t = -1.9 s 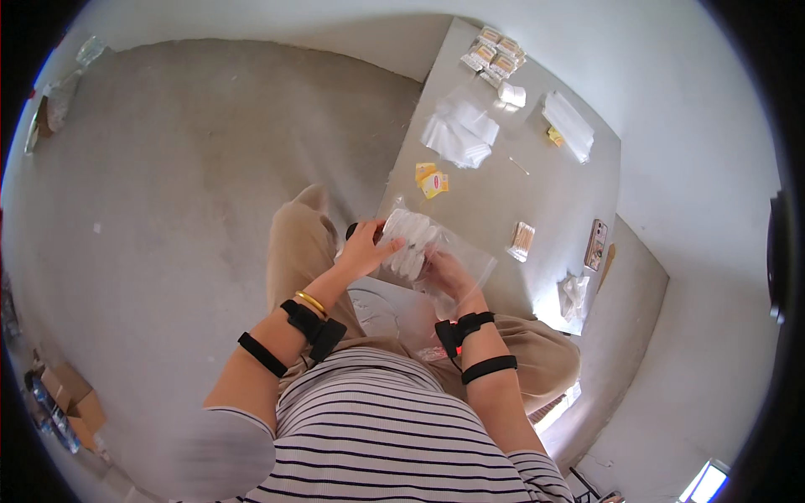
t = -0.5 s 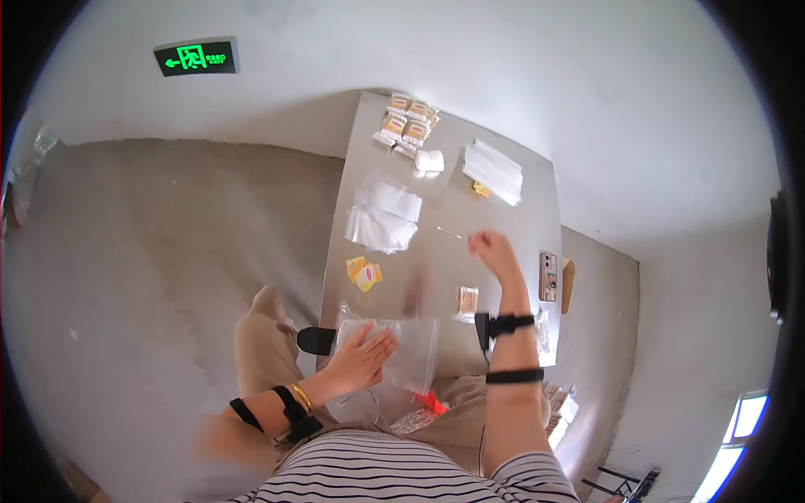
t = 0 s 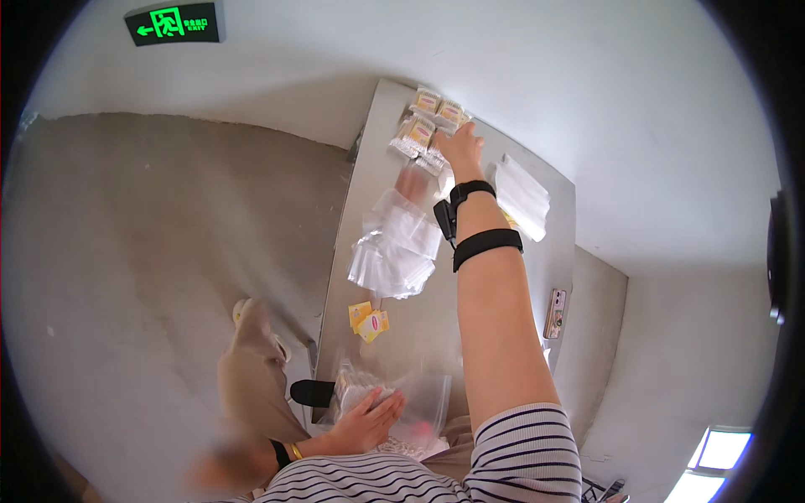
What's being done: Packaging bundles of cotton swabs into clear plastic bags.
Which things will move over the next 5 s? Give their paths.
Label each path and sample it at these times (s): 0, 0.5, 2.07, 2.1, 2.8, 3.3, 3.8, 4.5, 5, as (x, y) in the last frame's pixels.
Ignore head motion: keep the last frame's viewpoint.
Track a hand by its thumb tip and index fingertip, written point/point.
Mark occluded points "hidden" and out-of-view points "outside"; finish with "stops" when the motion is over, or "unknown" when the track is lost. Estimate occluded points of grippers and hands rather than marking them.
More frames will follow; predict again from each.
large clear zip bag of swab packs: (392, 402) (394, 402) (384, 380) (382, 380) (376, 383) stops
bunch of cotton swab packets: (439, 151) (439, 150) (426, 392) (421, 390) (399, 399) (388, 387) (381, 386) (382, 389) hidden
left hand: (385, 432)/(401, 404) (388, 433)/(403, 404) (376, 406)/(396, 383) (376, 405)/(396, 383) (374, 406)/(397, 382) (371, 406)/(398, 382) (364, 407)/(395, 388) (367, 412)/(397, 391) (368, 415)/(402, 394)
right hand: (438, 139)/(466, 128) (433, 147)/(466, 138) (421, 381)/(417, 375) (417, 381)/(414, 375) (397, 385)/(390, 381) (382, 385)/(382, 373) (369, 388)/(384, 358) (379, 392)/(393, 367) (378, 381)/(383, 362)

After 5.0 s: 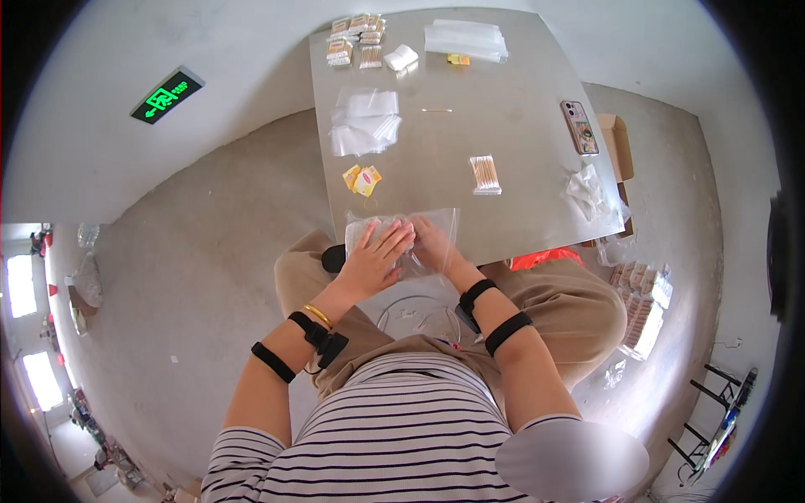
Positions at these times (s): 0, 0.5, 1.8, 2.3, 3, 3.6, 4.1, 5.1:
large clear zip bag of swab packs: (400, 245) (399, 244) (400, 246) (402, 246) (400, 243) (404, 251) (413, 258) (416, 259)
bunch of cotton swab packets: hidden hidden (339, 50) (339, 50) (339, 50) (339, 50) (344, 52) (382, 51)
left hand: (397, 272)/(412, 234) (420, 273)/(429, 237) (405, 271)/(413, 230) (407, 274)/(417, 233) (404, 270)/(418, 236) (402, 272)/(420, 238) (417, 286)/(433, 249) (422, 284)/(437, 252)
right hand: (411, 245)/(405, 223) (404, 246)/(399, 226) (409, 250)/(406, 228) (413, 255)/(406, 229) (456, 282)/(443, 272) (466, 141)/(468, 142) (336, 53)/(356, 34) (378, 51)/(396, 34)

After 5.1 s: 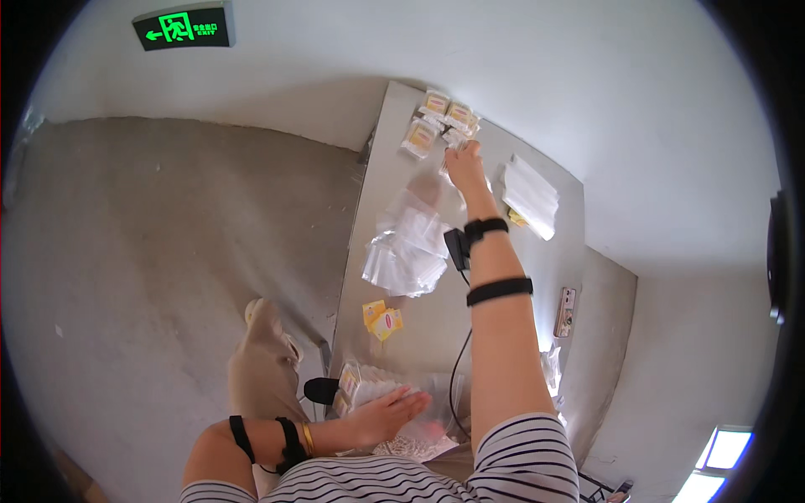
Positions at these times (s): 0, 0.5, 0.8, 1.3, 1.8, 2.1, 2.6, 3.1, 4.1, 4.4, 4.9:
large clear zip bag of swab packs: (399, 402) (394, 388) (397, 388) (395, 388) (390, 389) (384, 382) (385, 384) (385, 385) (382, 385) (376, 386) (375, 384)
bunch of cotton swab packets: (454, 161) (489, 380) (458, 408) (431, 404) (417, 394) (403, 394) (394, 393) (396, 391) (388, 391) (384, 390) (381, 394)
left hand: (399, 426)/(423, 404) (392, 412)/(421, 391) (389, 407)/(419, 388) (385, 405)/(416, 387) (382, 406)/(413, 388) (383, 408)/(414, 388) (387, 416)/(414, 388) (385, 415)/(410, 386) (384, 417)/(416, 390) (391, 447)/(380, 429) (402, 428)/(387, 428)
right hand: (447, 154)/(473, 146) (493, 375)/(486, 364) (459, 400)/(459, 384) (434, 393)/(423, 384) (419, 383)/(406, 378) (406, 385)/(395, 376) (391, 404)/(385, 374) (383, 400)/(398, 380) (374, 402)/(394, 376) (372, 401)/(388, 379) (373, 403)/(384, 379)

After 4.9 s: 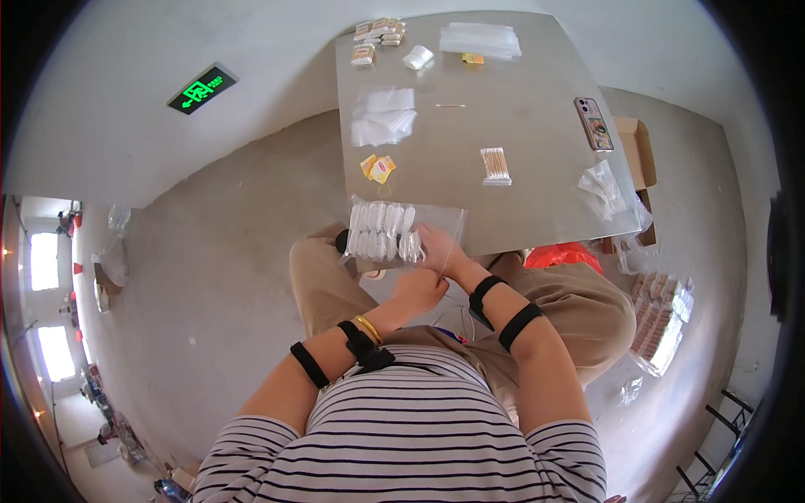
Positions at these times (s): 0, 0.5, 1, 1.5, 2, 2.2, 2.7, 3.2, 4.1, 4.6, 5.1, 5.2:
large clear zip bag of swab packs: (402, 236) (405, 241) (406, 243) (404, 237) (402, 235) (401, 235) (404, 238) (428, 240) (426, 243) (424, 243) (425, 251) (434, 259)
bunch of cotton swab packets: (410, 245) (409, 253) (408, 260) hidden hidden hidden (404, 248) (433, 241) hidden hidden hidden hidden
left hand: (444, 282)/(435, 290) (428, 261)/(424, 264) (411, 250)/(419, 217) (407, 272)/(415, 218) (416, 264)/(417, 215) (418, 263)/(415, 214) (359, 227)/(355, 218) (399, 250)/(375, 225) (433, 266)/(439, 229) (444, 266)/(451, 226) (455, 281)/(463, 238) (461, 288)/(468, 246)
right hand: (410, 260)/(412, 232) (413, 268)/(411, 237) (419, 265)/(407, 249) (412, 264)/(406, 248) (412, 262)/(414, 253) (411, 257)/(416, 249) (406, 257)/(409, 257) (431, 250)/(436, 225) (437, 260)/(438, 259) (479, 238)/(481, 248) (373, 63)/(398, 48) (365, 61)/(395, 45)

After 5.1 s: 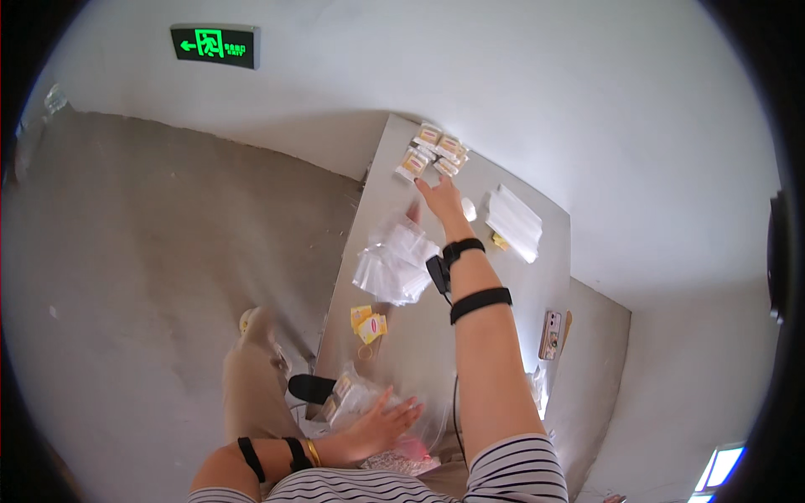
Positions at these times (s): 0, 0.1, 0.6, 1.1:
bunch of cotton swab packets: (414, 163) (411, 163) (416, 185) (492, 405)
left hand: (399, 445)/(419, 414) (400, 450)/(417, 418) (402, 448)/(418, 420) (391, 431)/(414, 403)
right hand: (414, 181)/(441, 177) (401, 165)/(436, 167) (408, 186)/(418, 185) (498, 392)/(474, 376)

